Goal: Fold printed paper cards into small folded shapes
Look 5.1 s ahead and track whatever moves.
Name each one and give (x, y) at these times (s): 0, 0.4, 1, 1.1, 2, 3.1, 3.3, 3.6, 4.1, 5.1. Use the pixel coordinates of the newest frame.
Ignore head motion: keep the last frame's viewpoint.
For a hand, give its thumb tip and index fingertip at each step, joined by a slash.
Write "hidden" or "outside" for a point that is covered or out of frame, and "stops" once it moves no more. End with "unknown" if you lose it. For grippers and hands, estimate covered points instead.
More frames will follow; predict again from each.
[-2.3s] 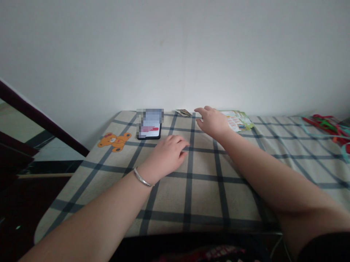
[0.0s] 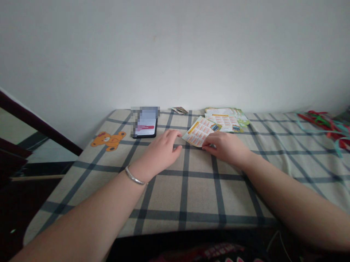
printed calendar paper card: (200, 132) (193, 146) (196, 162) (196, 162) (197, 154) (199, 151) (198, 150) (199, 151) (198, 151) (196, 149)
left hand: (179, 146)/(182, 137) (182, 149)/(187, 144) (183, 150)/(189, 147) (184, 150)/(189, 147) (190, 154)/(188, 146) (186, 152)/(191, 148) (187, 152)/(191, 147) (188, 153)/(191, 148) (187, 153)/(190, 148) (184, 145)/(186, 136)
right hand: (205, 147)/(205, 149) (204, 163)/(203, 165) (212, 177)/(211, 177) (212, 175)/(211, 175) (204, 151)/(209, 153) (206, 141)/(208, 144) (202, 145)/(205, 142) (201, 147)/(205, 144) (202, 147)/(207, 145) (202, 141)/(205, 141)

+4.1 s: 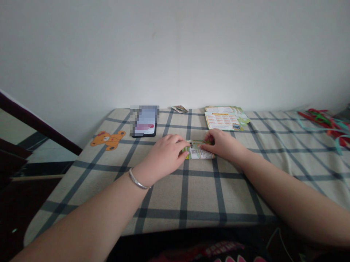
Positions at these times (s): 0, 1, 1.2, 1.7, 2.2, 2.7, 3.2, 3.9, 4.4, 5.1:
printed calendar paper card: (199, 150) (196, 147) (196, 147) (197, 147) (197, 147) (193, 143) (194, 141) (193, 142) (193, 142) (196, 142)
left hand: (187, 152)/(190, 147) (184, 144)/(186, 135) (184, 143)/(187, 137) (185, 143)/(189, 135) (185, 142)/(188, 137) (179, 135)/(183, 129) (184, 139)/(186, 128) (185, 137)/(185, 131) stops
right hand: (202, 146)/(207, 143) (202, 139)/(205, 140) (202, 138)/(205, 138) (202, 137)/(202, 135) (202, 135)/(203, 136) (200, 137)/(201, 131) (202, 135)/(202, 129) (204, 133)/(202, 130) stops

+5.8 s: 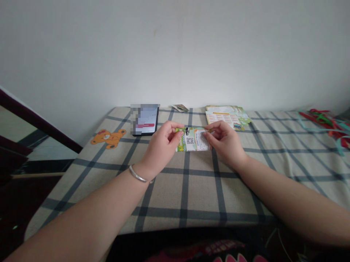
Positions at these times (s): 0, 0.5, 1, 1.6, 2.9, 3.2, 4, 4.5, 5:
printed calendar paper card: (193, 140) (193, 141) (195, 135) (195, 136) (192, 146) stops
left hand: (182, 133)/(183, 129) (180, 133)/(182, 132) (181, 135)/(185, 137) (180, 133)/(182, 135) (180, 139)/(183, 140) (183, 143)/(183, 142) (183, 147)/(184, 142) (181, 152)/(183, 143) (182, 155)/(184, 158)
right hand: (203, 134)/(205, 130) (205, 134)/(207, 132) (209, 132)/(210, 133) (210, 133)/(210, 134) (201, 139)/(199, 140) (201, 139)/(198, 140) (195, 156)/(190, 155) (194, 158)/(188, 159) (195, 161)/(188, 159)

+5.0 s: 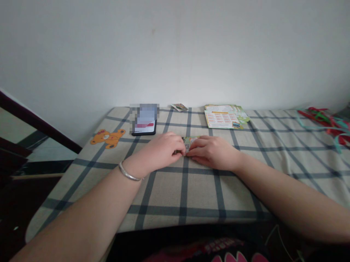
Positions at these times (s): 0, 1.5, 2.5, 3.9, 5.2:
left hand: (181, 154)/(183, 156) (170, 153)/(175, 159) (172, 154)/(179, 159) (172, 151)/(175, 159) (177, 156)/(179, 152)
right hand: (194, 159)/(187, 157) (193, 159)/(187, 158) (191, 160)/(182, 157) (215, 152)/(206, 158) (205, 164)/(192, 151)

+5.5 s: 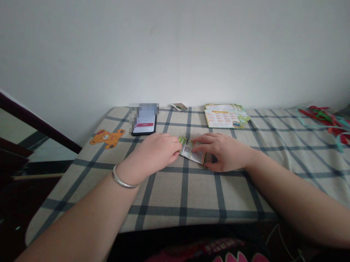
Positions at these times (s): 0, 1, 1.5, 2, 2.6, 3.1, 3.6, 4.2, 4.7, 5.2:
printed calendar paper card: (191, 151) (192, 148) (196, 149) (198, 149) (198, 149) (198, 149) (197, 150) (195, 149) stops
left hand: (177, 152)/(175, 154) (179, 147)/(180, 149) (186, 159)/(192, 162) (184, 159)/(193, 162) (185, 159)/(194, 160) (186, 159)/(194, 159) (182, 156)/(192, 156) (180, 155)/(191, 153) (180, 151)/(186, 152) (181, 149)/(186, 149)
right hand: (207, 165)/(193, 153) (207, 158)/(203, 160) (212, 160)/(207, 162) (215, 159)/(210, 163) (214, 157)/(202, 157) (208, 151)/(205, 152) (203, 147)/(199, 143) (203, 154)/(196, 149) stops

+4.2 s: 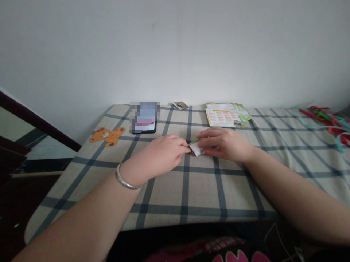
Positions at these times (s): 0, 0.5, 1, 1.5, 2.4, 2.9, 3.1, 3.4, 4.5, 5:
printed calendar paper card: (196, 148) (195, 148) (195, 148) (195, 146) (196, 143) stops
right hand: (204, 152)/(197, 148) (203, 151)/(196, 149) (203, 152)/(195, 149) (202, 148)/(194, 146) (203, 143)/(193, 141) (203, 143)/(192, 141) (203, 143)/(192, 141) (203, 144)/(194, 141) (204, 152)/(199, 155) (205, 153)/(201, 155)

